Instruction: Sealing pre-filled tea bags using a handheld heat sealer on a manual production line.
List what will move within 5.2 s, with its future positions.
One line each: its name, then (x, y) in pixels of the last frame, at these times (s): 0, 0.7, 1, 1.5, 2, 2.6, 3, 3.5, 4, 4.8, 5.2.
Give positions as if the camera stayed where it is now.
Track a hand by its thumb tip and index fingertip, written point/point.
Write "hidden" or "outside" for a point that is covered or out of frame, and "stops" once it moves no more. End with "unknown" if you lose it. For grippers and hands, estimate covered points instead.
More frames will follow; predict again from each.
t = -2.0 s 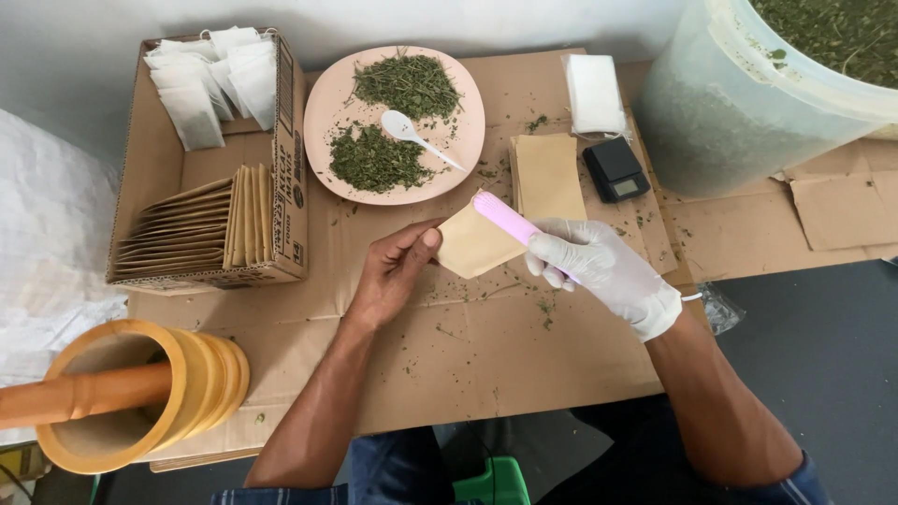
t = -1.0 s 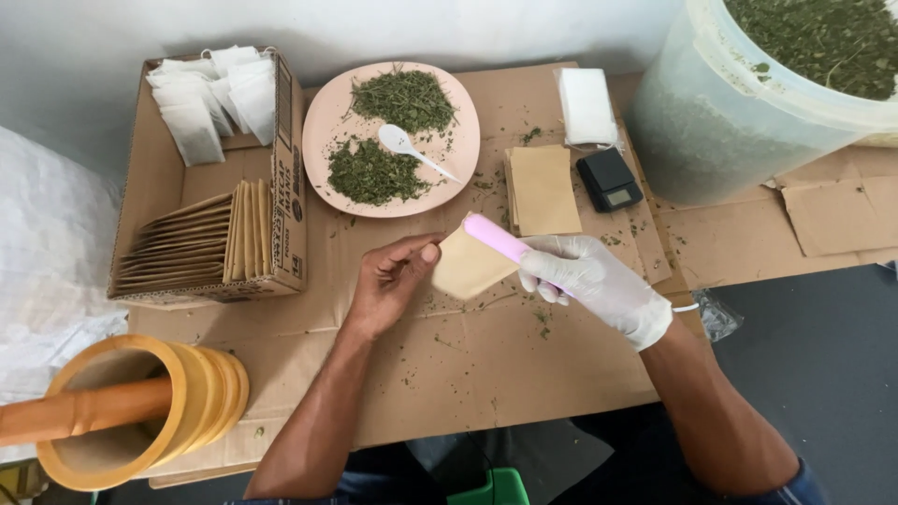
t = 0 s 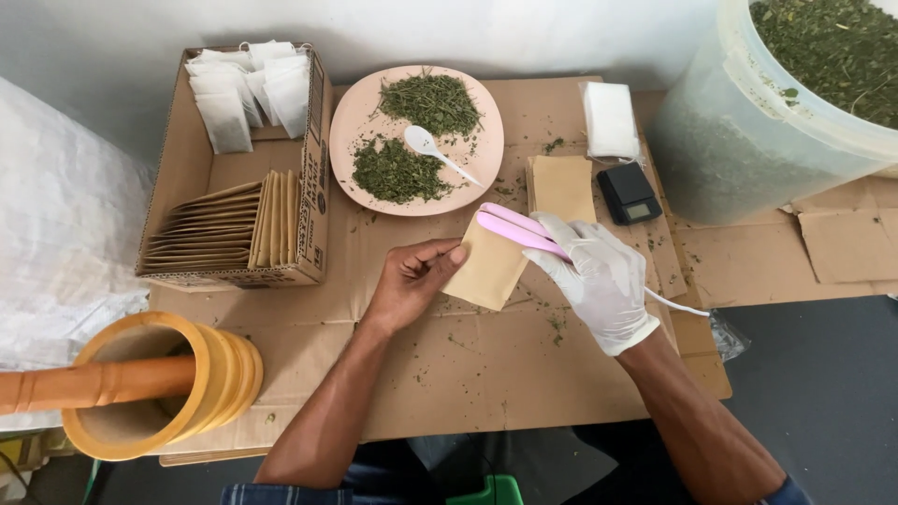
pink handheld heat sealer: (536, 237) (533, 242) (530, 245) (524, 253) (524, 262) stops
right hand: (529, 246)/(534, 216) (527, 252)/(531, 224) (526, 259)/(531, 229) (522, 269)/(523, 237) (530, 268)/(516, 250) (529, 266)/(513, 257) stops

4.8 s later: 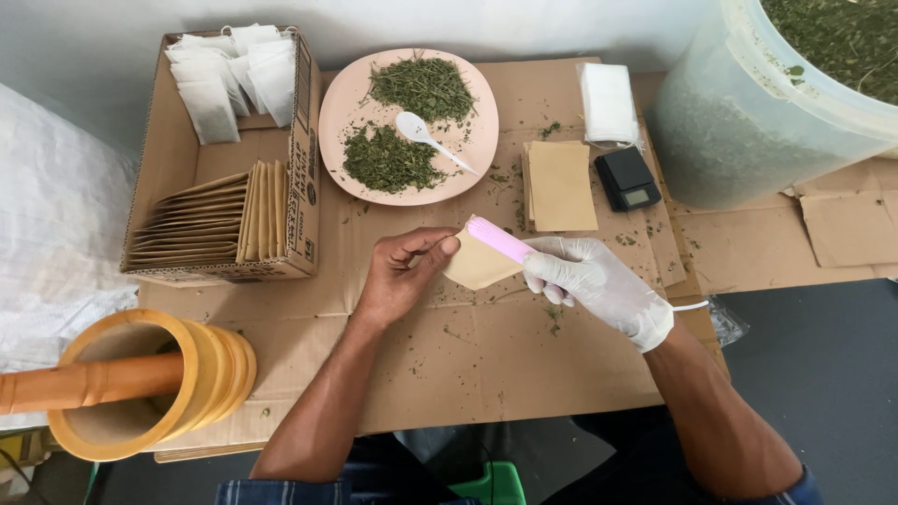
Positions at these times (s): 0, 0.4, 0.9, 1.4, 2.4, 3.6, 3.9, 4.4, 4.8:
pink handheld heat sealer: (522, 252) (523, 252) (524, 252) (523, 250) (525, 243) (536, 234) (564, 217) (536, 257) (528, 267)
brown paper sachet: (483, 257) (481, 259) (482, 259) (480, 259) (475, 261) (471, 251) (450, 231) (423, 215) (427, 215)
left hand: (449, 248)/(462, 237) (449, 249)/(461, 237) (448, 250)/(461, 238) (449, 250)/(460, 240) (452, 248)/(462, 236) (448, 237)/(456, 231) (416, 216)/(424, 213) (386, 200)/(393, 197) (387, 202)/(395, 199)
right hand: (527, 255)/(509, 247) (528, 254)/(511, 249) (527, 254)/(512, 249) (530, 253)/(514, 242) (518, 257)/(524, 229) (524, 247)/(528, 209) (543, 239)/(561, 197) (519, 277)/(526, 230) (509, 286)/(518, 239)

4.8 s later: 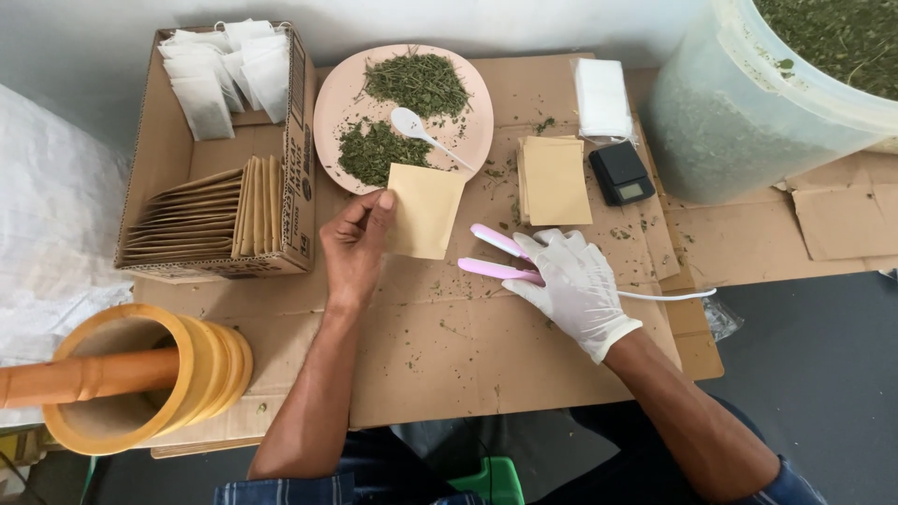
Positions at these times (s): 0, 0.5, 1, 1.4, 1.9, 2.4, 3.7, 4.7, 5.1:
brown paper sachet: (424, 212) (425, 215) (442, 225) (448, 226) (471, 271) (449, 287) (175, 158) (179, 179) (184, 184)
left hand: (384, 199)/(392, 196) (384, 203)/(394, 199) (405, 215)/(417, 204) (411, 219)/(422, 206) (475, 250)/(484, 230) (445, 250)/(460, 242) (143, 144)/(166, 141) (229, 142)/(243, 137) (237, 142)/(234, 146)
right hand: (506, 283)/(515, 236) (506, 274)/(520, 229) (486, 235)/(489, 216) (492, 233)/(497, 225) (493, 250)/(499, 235) (479, 251)/(483, 241) (560, 253)/(550, 237) (557, 262)/(548, 250) (560, 267)/(547, 254)

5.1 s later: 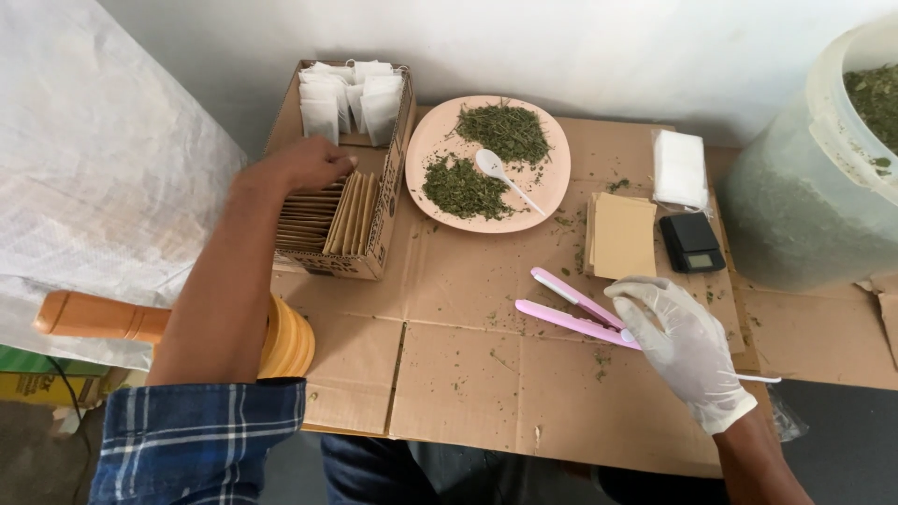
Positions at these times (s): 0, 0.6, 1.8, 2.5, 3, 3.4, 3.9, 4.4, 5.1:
white filled tea bag: (380, 111) (380, 111) (375, 112) (386, 41) (599, 211) (637, 268) (618, 288) (609, 295) (648, 297)
left hand: (348, 162)/(343, 165) (339, 134)/(336, 142) (353, 102)/(351, 98) (366, 21)/(362, 28) (565, 194)/(570, 190) (626, 268)/(621, 268) (605, 295)/(599, 248) (591, 286)/(598, 278) (555, 257)/(551, 261)
right hand: (623, 314)/(611, 300) (624, 312)/(614, 299) (617, 310)/(610, 296) (620, 310)/(612, 295) (621, 294)/(631, 276) (615, 283)/(648, 254) (633, 289)/(634, 284) (626, 292)/(625, 284) (673, 272)/(667, 270)

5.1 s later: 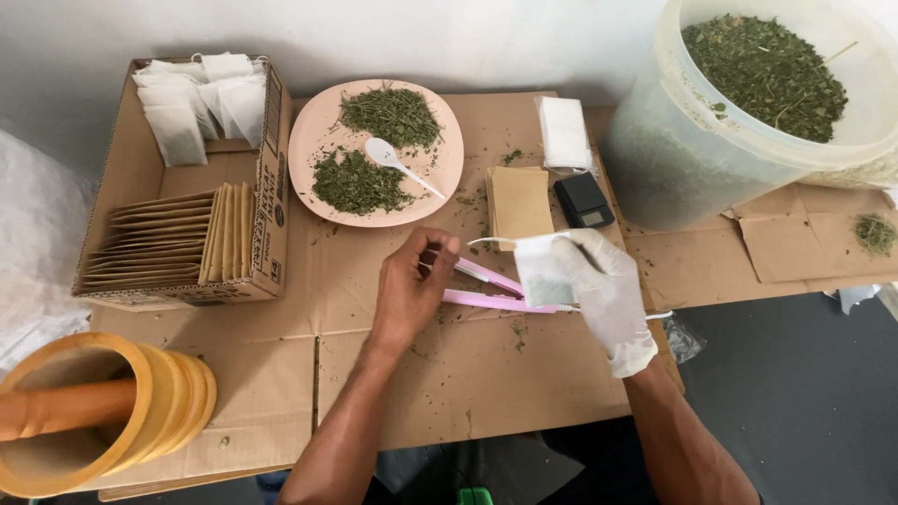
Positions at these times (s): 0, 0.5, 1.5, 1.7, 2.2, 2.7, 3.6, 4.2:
pink handheld heat sealer: (498, 292) (498, 292) (498, 292) (496, 295) (562, 284) (529, 296) (514, 302) (513, 301)
white filled tea bag: (544, 271) (531, 274) (462, 255) (451, 263) (442, 269) (480, 301) stops
left hand: (453, 245)/(452, 250) (518, 303)/(514, 233) (452, 279)/(445, 202) (442, 289)/(435, 208) (429, 292)/(430, 216) (464, 323)/(484, 251) stops
right hand: (563, 243)/(558, 241) (546, 253)/(545, 245) (494, 325)/(502, 272) (494, 320)/(496, 270) (551, 313)/(556, 253) (518, 317)/(524, 273) (515, 314)/(510, 283) (513, 315)/(509, 287)

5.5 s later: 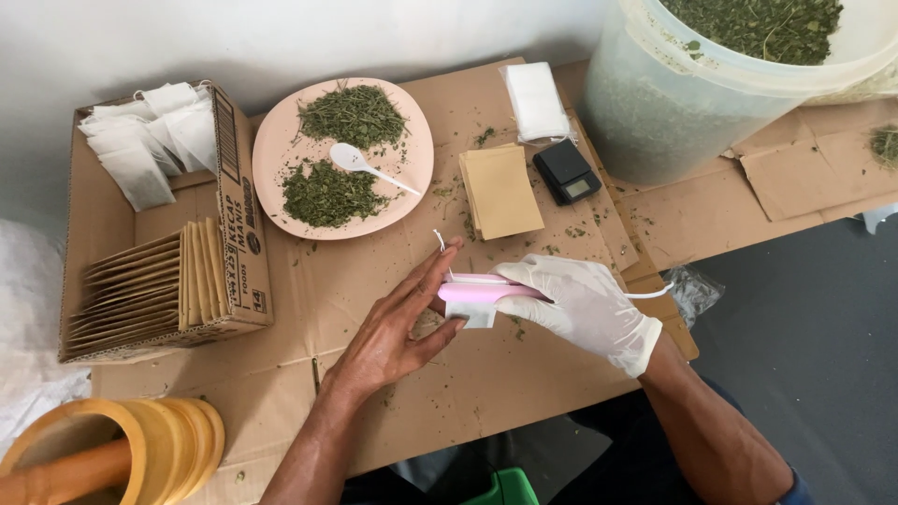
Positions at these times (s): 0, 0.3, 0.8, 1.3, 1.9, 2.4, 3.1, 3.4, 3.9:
white filled tea bag: (473, 300) (472, 300) (472, 300) (470, 301) (467, 300) (466, 302) (459, 301) stops
left hand: (459, 328)/(457, 252) (457, 328)/(455, 248) (457, 329)/(453, 247) (456, 327)/(452, 245) (453, 323)/(450, 242) (453, 325)/(446, 242) (445, 322)/(431, 244) (440, 321)/(428, 244) (438, 318)/(426, 244)

